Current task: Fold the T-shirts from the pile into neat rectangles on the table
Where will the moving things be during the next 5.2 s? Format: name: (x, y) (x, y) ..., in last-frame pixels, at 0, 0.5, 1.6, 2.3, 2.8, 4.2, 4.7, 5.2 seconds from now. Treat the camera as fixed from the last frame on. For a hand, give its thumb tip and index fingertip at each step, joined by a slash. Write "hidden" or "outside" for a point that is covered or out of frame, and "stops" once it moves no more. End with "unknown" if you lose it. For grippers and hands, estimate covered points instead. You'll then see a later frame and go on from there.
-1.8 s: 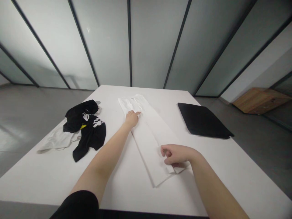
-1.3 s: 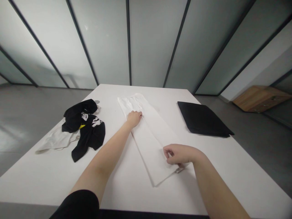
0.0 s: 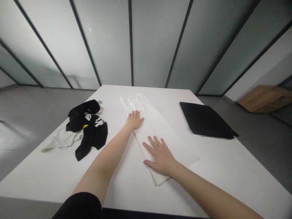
white folded garment: (154, 133) (163, 147) (166, 147) (165, 148) (165, 147) (164, 148) stops
right hand: (145, 162)/(143, 143) (169, 165)/(172, 170) (151, 155)/(147, 145) (145, 130)/(146, 129) (148, 128)/(147, 128) (146, 133)/(146, 126) (144, 141)/(146, 129) (145, 155)/(150, 138)

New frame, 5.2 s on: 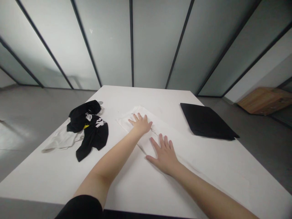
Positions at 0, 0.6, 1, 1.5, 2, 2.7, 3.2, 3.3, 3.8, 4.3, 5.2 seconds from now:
white folded garment: (167, 151) (161, 135) (158, 138) (156, 146) (152, 140) (148, 132) (148, 161) (148, 160) (148, 163) stops
left hand: (150, 121)/(145, 115) (138, 116)/(135, 115) (137, 116)/(137, 114) (144, 123)/(142, 119) (149, 121)/(144, 114) (143, 117)/(143, 113) (146, 131)/(141, 133) (141, 122)/(138, 124) (136, 123)/(136, 124) (136, 119)/(130, 123) (136, 119)/(135, 123)
right hand: (146, 156)/(151, 139) (136, 125)/(143, 118) (143, 124)/(143, 119) (151, 140)/(153, 131) (148, 135)/(150, 126) (144, 127)/(147, 121) (147, 146)/(152, 152) (150, 133)/(151, 138) (156, 132)/(160, 138) (160, 131)/(167, 133) (163, 121)/(159, 123)

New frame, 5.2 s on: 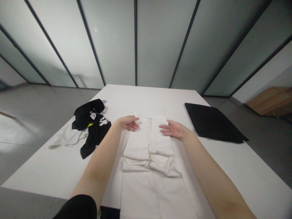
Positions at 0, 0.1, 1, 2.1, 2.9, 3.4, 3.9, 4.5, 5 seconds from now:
white folded garment: (151, 163) (151, 162) (156, 153) (155, 140) (154, 135) (153, 133) (152, 133) (153, 135) (153, 137)
left hand: (140, 119)/(138, 123) (139, 117)/(138, 119) (145, 118)/(143, 118) unknown
right hand: (167, 122)/(163, 124) (166, 119)/(162, 120) (168, 120)/(168, 120) (165, 119)/(165, 116) (165, 125)/(163, 123) (166, 127)/(163, 125) (168, 142)/(165, 139) (169, 147)/(167, 144) (169, 148)/(166, 144)

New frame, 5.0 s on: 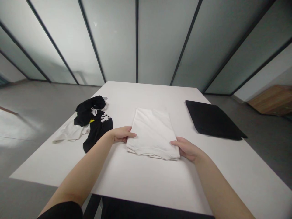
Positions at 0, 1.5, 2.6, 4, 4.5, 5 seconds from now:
white folded garment: (153, 133) (156, 153) (155, 152) (156, 150) stops
left hand: (136, 136)/(140, 132) (157, 146)/(155, 146) (135, 119)/(132, 118) (138, 118)/(134, 113) (137, 118)/(134, 112) (138, 114)/(135, 112)
right hand: (168, 143)/(166, 140) (159, 144)/(161, 151) (167, 122)/(169, 121) (168, 118)/(169, 119) (170, 118)/(174, 115) (168, 122)/(173, 112)

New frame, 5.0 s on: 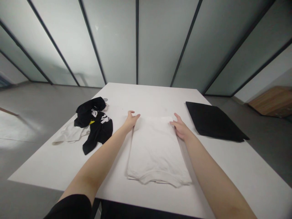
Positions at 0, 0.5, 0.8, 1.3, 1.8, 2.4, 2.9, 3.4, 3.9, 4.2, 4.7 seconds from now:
white folded garment: (156, 150) (158, 146) (155, 132) (152, 120) (157, 123) (149, 137) (149, 143) (168, 108) (210, 118) (209, 118) (214, 124)
left hand: (139, 115)/(135, 113) (142, 123)/(142, 122) (143, 120)/(144, 119) (144, 122)/(144, 120) (154, 126)/(154, 123) (155, 161)/(149, 149) (155, 131)/(153, 127) (150, 119)/(150, 116) (149, 123)/(150, 123) stops
right hand: (169, 123)/(174, 113) (169, 128)/(167, 126) (169, 124)/(166, 122) (170, 124)/(168, 119) (175, 120)/(172, 122) (166, 129)/(162, 125) (161, 127)/(157, 127) (184, 96)/(177, 93) (228, 124)/(223, 117) (213, 126)/(216, 119) (188, 126)/(183, 126)

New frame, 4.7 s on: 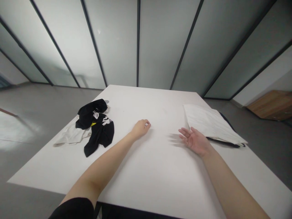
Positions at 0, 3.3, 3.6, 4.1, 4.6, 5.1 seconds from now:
black T-shirt with white and yellow print: (96, 123) (151, 140) (148, 139) (148, 142) (155, 151) (161, 149)
left hand: (149, 124)/(149, 125) (118, 104)/(127, 113) (129, 105)/(139, 113) (162, 128)/(161, 135) (146, 140)/(159, 126) (150, 142)/(151, 143)
right hand: (189, 129)/(184, 129) (192, 125)/(193, 123) (175, 130)/(177, 129) (165, 139)/(168, 125) (162, 149)/(163, 152) (182, 137)/(186, 129)

